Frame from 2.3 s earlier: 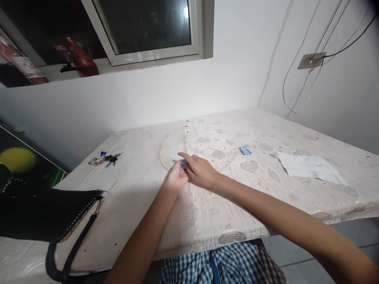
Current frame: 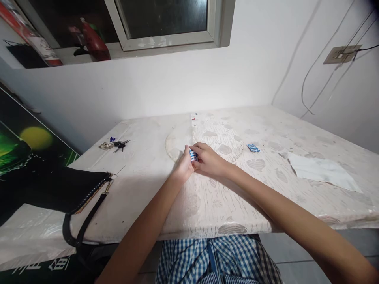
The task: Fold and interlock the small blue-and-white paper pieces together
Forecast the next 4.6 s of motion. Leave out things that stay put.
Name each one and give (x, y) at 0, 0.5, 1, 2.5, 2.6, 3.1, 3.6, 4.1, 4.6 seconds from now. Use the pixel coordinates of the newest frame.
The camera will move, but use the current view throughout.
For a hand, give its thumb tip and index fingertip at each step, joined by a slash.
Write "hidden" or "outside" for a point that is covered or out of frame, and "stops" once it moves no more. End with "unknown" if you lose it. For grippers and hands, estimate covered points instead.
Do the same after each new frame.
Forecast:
stack of blue-and-white paper pieces: (193, 155) (191, 150) (197, 148) (218, 148) (218, 149) (217, 149) (217, 149) (216, 151) (215, 152)
left hand: (187, 145)/(198, 149) (186, 141)/(196, 152) (188, 142)/(197, 146) (217, 146)/(217, 147) (217, 146)/(217, 148) (212, 148)/(215, 148) (214, 149)/(216, 148) (206, 146)/(208, 144) (209, 164)/(212, 164)
right hand: (196, 161)/(188, 152) (192, 155)/(189, 145) (199, 148)/(198, 147) (220, 152)/(215, 148) (219, 152)/(215, 148) (219, 152)/(214, 148) (220, 153)/(213, 147) (219, 152)/(211, 149) (219, 153)/(210, 150)

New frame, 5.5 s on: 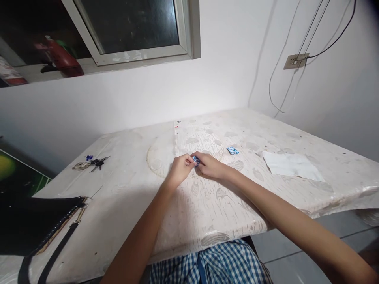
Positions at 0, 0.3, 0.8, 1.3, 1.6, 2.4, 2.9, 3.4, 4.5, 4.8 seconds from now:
small blue-and-white paper piece: hidden hidden (182, 171) (184, 168) (184, 168) (183, 168) (183, 167) (186, 161) hidden hidden
left hand: (195, 163)/(194, 165) (195, 164)/(194, 165) (186, 162)/(184, 163) (186, 172)/(184, 167) (184, 173)/(183, 167) (181, 172)/(184, 165) (183, 172)/(185, 166) (186, 165)/(187, 155) (194, 166)/(191, 159) (193, 166)/(193, 158)

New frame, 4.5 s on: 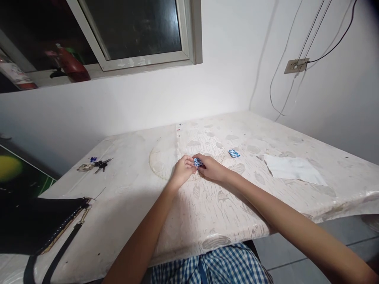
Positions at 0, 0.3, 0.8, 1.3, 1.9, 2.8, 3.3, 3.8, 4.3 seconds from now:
stack of blue-and-white paper pieces: (197, 163) (197, 163) (197, 163) (198, 163) (198, 163) (199, 162) (199, 161) (191, 161) (134, 146)
left hand: (195, 168)/(193, 162) (195, 168)/(194, 160) (195, 171)/(195, 163) (195, 166)/(198, 165) (195, 164)/(197, 168) (196, 167)/(199, 167) (198, 164)/(198, 166) (198, 161)/(197, 157) (143, 141)/(139, 140)
right hand: (201, 168)/(192, 161) (203, 169)/(192, 160) (204, 168)/(192, 160) (203, 166)/(194, 163) (203, 164)/(196, 162) (204, 167)/(195, 161) (203, 165)/(195, 160) (200, 167)/(187, 159) (198, 161)/(191, 150)

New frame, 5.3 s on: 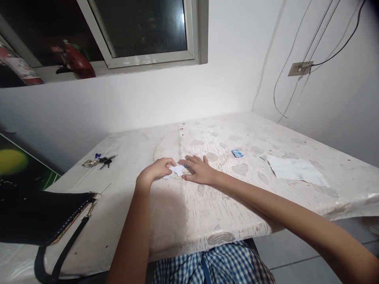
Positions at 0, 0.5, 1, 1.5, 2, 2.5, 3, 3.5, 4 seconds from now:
stack of blue-and-white paper pieces: (179, 170) (178, 169) (180, 156) (187, 158) (190, 161) (193, 166) (192, 165) (190, 165) (195, 161)
left hand: (172, 173)/(176, 166) (173, 181)/(176, 166) (178, 158)/(179, 154) (175, 150)/(178, 146) (188, 167)/(186, 150) (190, 164)/(182, 142) (186, 162)/(189, 149) (194, 170)/(188, 149) (194, 170)/(190, 149)
right hand: (183, 178)/(179, 162) (189, 156)/(183, 153) (181, 161)/(180, 147) (194, 150)/(187, 145) (189, 165)/(185, 155) (195, 148)/(189, 139) (195, 158)/(187, 152) (193, 174)/(186, 163) (201, 157)/(191, 150)

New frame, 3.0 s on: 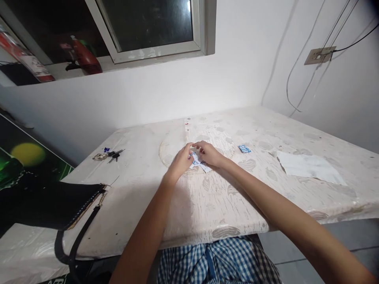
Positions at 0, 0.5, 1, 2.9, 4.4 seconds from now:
left hand: (191, 157)/(194, 144) (199, 165)/(193, 143) (199, 165)/(195, 144) (190, 164)/(192, 147) (184, 146)/(180, 131)
right hand: (200, 153)/(192, 146) (198, 169)/(191, 157) (206, 152)/(196, 145) (206, 143)/(200, 132) (243, 146)/(242, 138)

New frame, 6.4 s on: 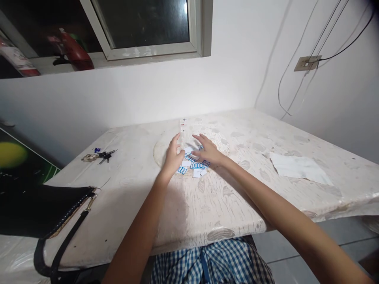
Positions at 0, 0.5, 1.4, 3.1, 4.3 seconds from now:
left hand: (183, 150)/(181, 134) (189, 157)/(188, 146) (185, 149)/(186, 143) (194, 172)/(195, 155) (189, 174)/(192, 159)
right hand: (193, 152)/(193, 136) (197, 143)/(196, 133) (201, 136)/(196, 138) (199, 168)/(193, 156) (198, 176)/(190, 159)

